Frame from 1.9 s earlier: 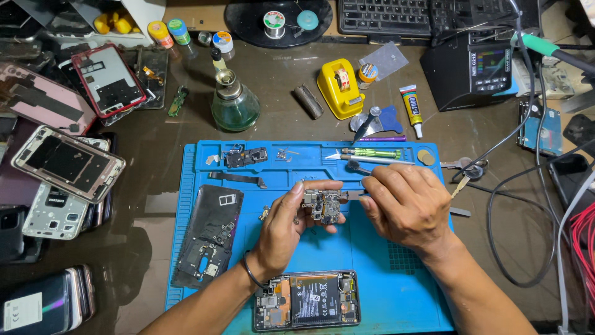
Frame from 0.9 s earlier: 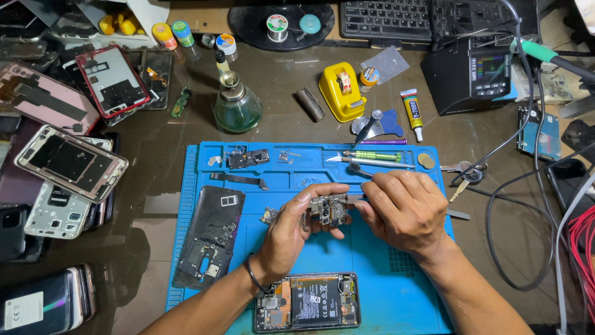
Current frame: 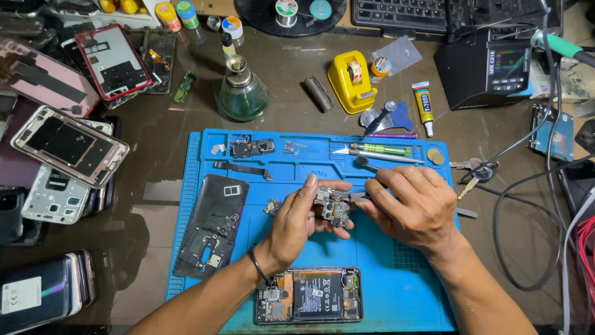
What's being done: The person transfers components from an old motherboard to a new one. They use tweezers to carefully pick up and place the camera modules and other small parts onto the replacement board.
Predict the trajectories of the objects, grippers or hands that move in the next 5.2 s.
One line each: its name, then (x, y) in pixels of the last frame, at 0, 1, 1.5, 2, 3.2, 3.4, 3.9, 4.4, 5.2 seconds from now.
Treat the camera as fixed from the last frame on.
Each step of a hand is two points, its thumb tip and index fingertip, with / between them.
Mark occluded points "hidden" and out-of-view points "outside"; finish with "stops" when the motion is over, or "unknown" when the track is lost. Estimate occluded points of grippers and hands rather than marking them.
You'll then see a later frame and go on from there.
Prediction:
small phone motherboard: (333, 206) (332, 209) (331, 210) (322, 196) (311, 192) (309, 191) (324, 201) (325, 204) (326, 208)
cutting pliers with green and black handles: (358, 197) (355, 200) (355, 200) (357, 194) (353, 217) (359, 218) (356, 198) (352, 197) (350, 201)
left hand: (316, 180)/(350, 184) (318, 182)/(352, 190) (319, 183)/(352, 191) (308, 173)/(339, 174) (319, 184)/(332, 176) (317, 181)/(330, 175) (300, 176)/(344, 184) (303, 180)/(345, 189) (310, 181)/(347, 190)
right hand: (361, 201)/(369, 184) (356, 204)/(367, 188) (357, 204)/(366, 189) (354, 197)/(367, 178) (360, 202)/(345, 197) (365, 204)/(355, 202) (354, 205)/(362, 184) (349, 204)/(360, 186) (349, 209)/(357, 190)

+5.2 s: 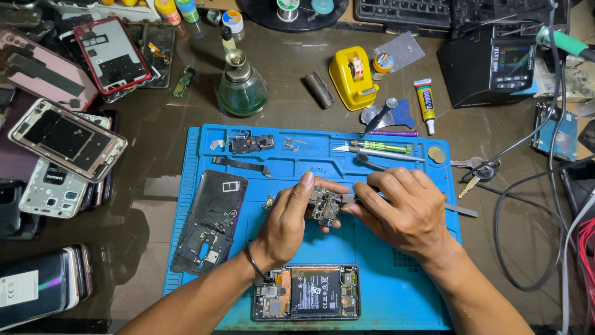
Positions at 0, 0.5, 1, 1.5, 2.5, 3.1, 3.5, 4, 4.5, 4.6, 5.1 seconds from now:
small phone motherboard: (325, 206) (325, 207) (324, 210) (326, 207) (323, 184) (328, 183) (336, 182) (338, 183) (339, 185) (339, 185) (332, 191)
cutting pliers with green and black handles: (350, 198) (348, 199) (347, 202) (354, 207) (356, 184) (364, 179) (366, 178) (363, 178) (362, 179) (362, 179) (357, 181)
left hand: (309, 178)/(347, 188) (309, 179)/(347, 189) (309, 179)/(346, 191) (308, 176)/(348, 189) (301, 182)/(335, 152) (308, 183)/(339, 153) (323, 187)/(342, 156) (326, 185)/(345, 158) (328, 188)/(346, 160) (329, 189)/(347, 160) (325, 184)/(345, 170)
right hand: (348, 206)/(356, 188) (347, 206)/(355, 189) (348, 209)/(360, 194) (352, 214)/(367, 197) (356, 193)/(362, 175) (362, 185)/(372, 169) (367, 186)/(376, 168) (359, 185)/(375, 171) (359, 184)/(375, 173) (359, 183)/(375, 173) (355, 187)/(371, 177)

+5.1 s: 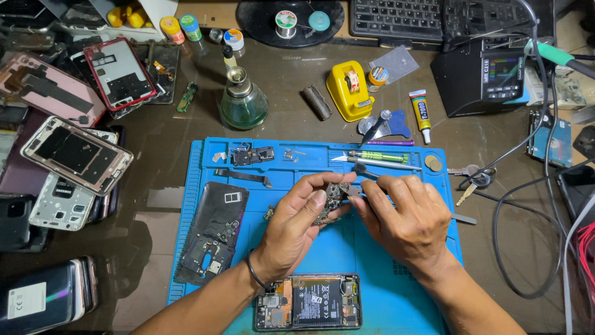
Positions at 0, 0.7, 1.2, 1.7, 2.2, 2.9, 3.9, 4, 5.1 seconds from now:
left hand: (322, 193)/(342, 180) (326, 196)/(342, 182) (327, 196)/(343, 182) (322, 195)/(341, 182) (322, 193)/(341, 182) (327, 198)/(340, 184) (336, 204)/(338, 175) stops

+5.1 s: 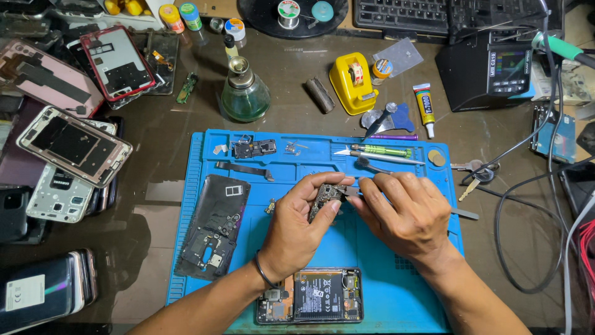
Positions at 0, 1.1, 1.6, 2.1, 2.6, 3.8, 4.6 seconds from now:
left hand: (339, 203)/(345, 174) (335, 202)/(344, 181) (333, 200)/(343, 181) (335, 204)/(338, 173) (335, 203)/(336, 174) (335, 203)/(337, 182) (335, 200)/(335, 182)

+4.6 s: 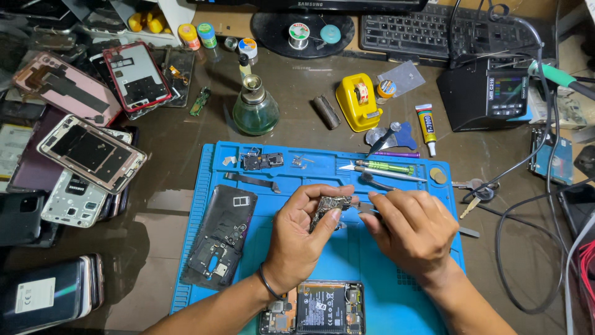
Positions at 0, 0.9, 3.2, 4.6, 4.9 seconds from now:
small phone motherboard: (331, 206) (350, 233) (330, 175) (343, 184) (343, 185)
cutting pliers with green and black handles: (366, 207) (375, 221) hidden (360, 207) (359, 206)
left hand: (340, 212)/(341, 194) (351, 218)/(354, 217) (314, 177)/(330, 159) (331, 183)/(346, 167) (332, 185)/(347, 168)
right hand: (363, 216)/(372, 197) (363, 223)/(358, 217) outside (360, 210)/(364, 196) (360, 211)/(364, 198)

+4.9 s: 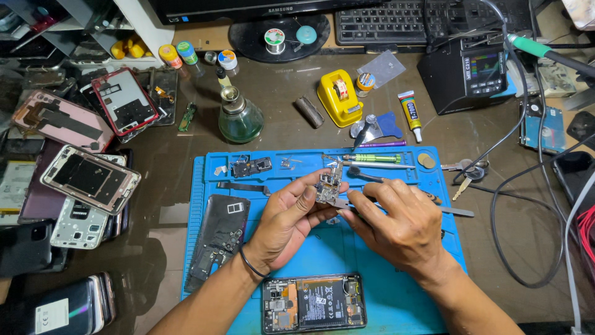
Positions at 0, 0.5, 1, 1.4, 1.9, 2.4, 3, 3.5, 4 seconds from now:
small phone motherboard: (328, 184) (330, 187) (341, 204) (325, 188) (335, 203) (325, 197) (326, 191) (319, 188) (312, 185)
cutting pliers with green and black handles: (345, 204) (344, 206) (347, 218) (346, 206) (345, 218) (345, 213) (346, 214) (372, 193) (349, 200)
left hand: (316, 186)/(332, 167) (320, 191)/(326, 169) (332, 204)/(336, 186) (325, 193)/(318, 180) (327, 195)/(326, 190) (325, 194)/(314, 188) (332, 206)/(318, 180) (332, 216)/(308, 154) (315, 195)/(308, 167)
right hand: (346, 208)/(350, 195) (348, 206)/(357, 199) (351, 218)/(360, 209) (350, 213)/(362, 203) (348, 219)/(358, 210) (348, 217)/(358, 207) (351, 212)/(363, 208) (369, 200)/(371, 189) (348, 205)/(357, 197)

